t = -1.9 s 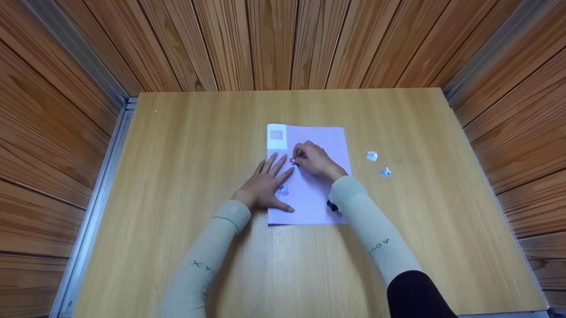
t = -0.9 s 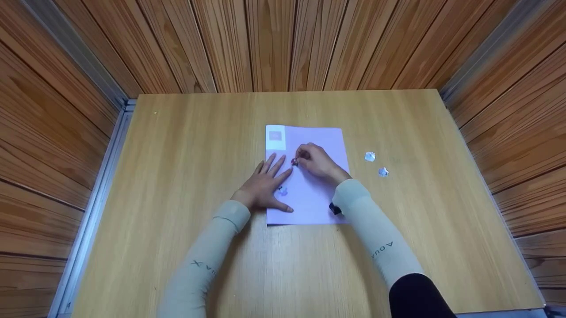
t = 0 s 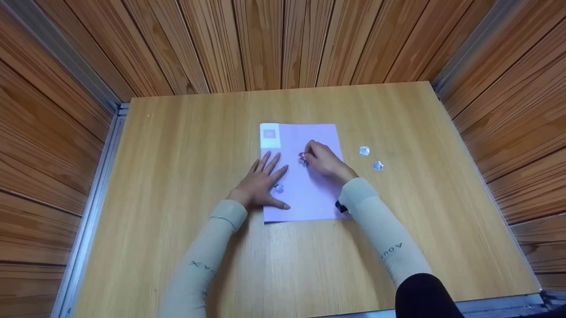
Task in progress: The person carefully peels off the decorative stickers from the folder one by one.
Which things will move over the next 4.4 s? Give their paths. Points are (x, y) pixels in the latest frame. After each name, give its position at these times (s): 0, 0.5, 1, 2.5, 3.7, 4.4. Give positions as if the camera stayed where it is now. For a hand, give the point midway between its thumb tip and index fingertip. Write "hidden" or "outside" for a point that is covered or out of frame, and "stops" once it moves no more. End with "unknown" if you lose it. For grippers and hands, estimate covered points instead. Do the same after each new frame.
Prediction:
shiny sticker with red accent: (302, 160) (319, 161) (330, 161) (359, 160) (357, 160) hidden
right hand: (309, 155) (326, 156) (337, 156) (363, 161) (361, 163) (342, 164)

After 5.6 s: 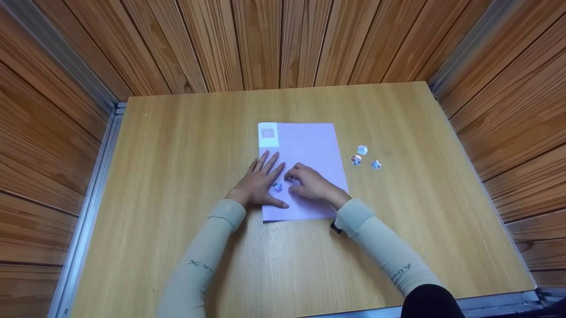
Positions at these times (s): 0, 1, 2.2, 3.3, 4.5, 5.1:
shiny purple character sticker: (277, 187) (277, 187) hidden (302, 181) (336, 176) (359, 177)

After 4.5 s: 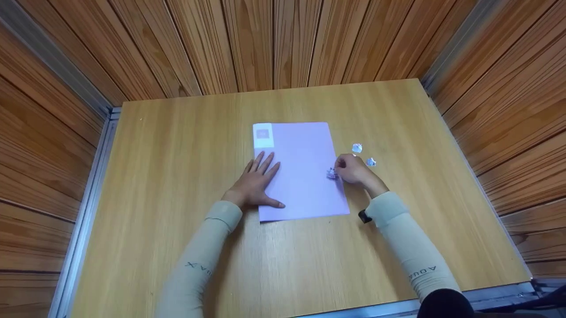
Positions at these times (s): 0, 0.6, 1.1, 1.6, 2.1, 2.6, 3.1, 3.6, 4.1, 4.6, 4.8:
shiny purple character sticker: (332, 174) (354, 175) (362, 173) stops
right hand: (342, 170) (363, 171) (370, 171) (369, 172) (371, 169) (372, 169) (372, 169) (371, 168) (332, 171) (303, 186) (302, 186)

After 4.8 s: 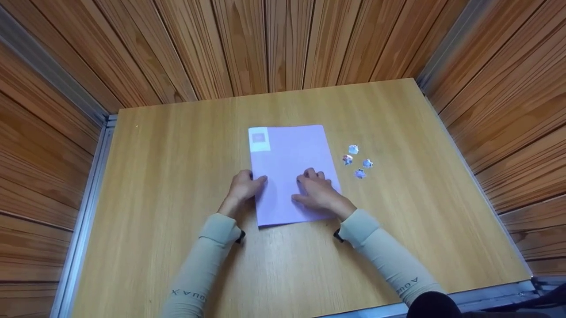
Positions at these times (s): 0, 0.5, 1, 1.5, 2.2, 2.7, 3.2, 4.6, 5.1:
lilac plastic folder: (294, 174) (294, 174) (294, 175) (295, 176) (296, 172) (298, 165) (302, 140) (286, 163) (286, 167)
left hand: (264, 176) (263, 177) (263, 180) (268, 180) (280, 175) (275, 175) (276, 177) (258, 193) (259, 200)
right hand: (298, 189) (290, 190) (279, 195) (275, 197) (278, 188) (289, 181) (312, 159) (328, 169) (327, 170)

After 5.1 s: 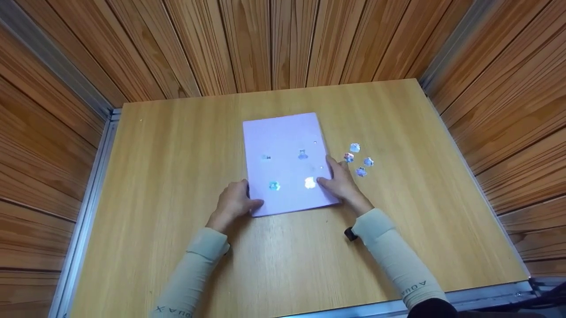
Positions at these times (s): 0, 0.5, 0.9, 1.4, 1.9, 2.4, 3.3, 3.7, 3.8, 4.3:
left hand: (260, 196) (268, 187) unknown
right hand: (328, 167) (326, 167) (318, 175) stops

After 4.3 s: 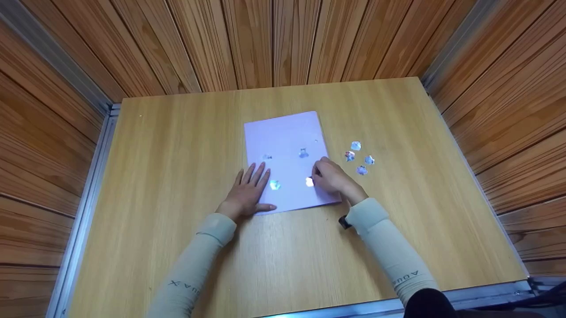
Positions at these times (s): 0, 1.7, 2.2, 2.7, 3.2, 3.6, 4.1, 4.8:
shiny pink and teal sticker: (310, 182) (311, 181) (310, 181) (319, 183) (339, 181) (347, 184) stops
right hand: (317, 177) (318, 175) (318, 176) (327, 177) (347, 175) (358, 180) (358, 182) (353, 177)

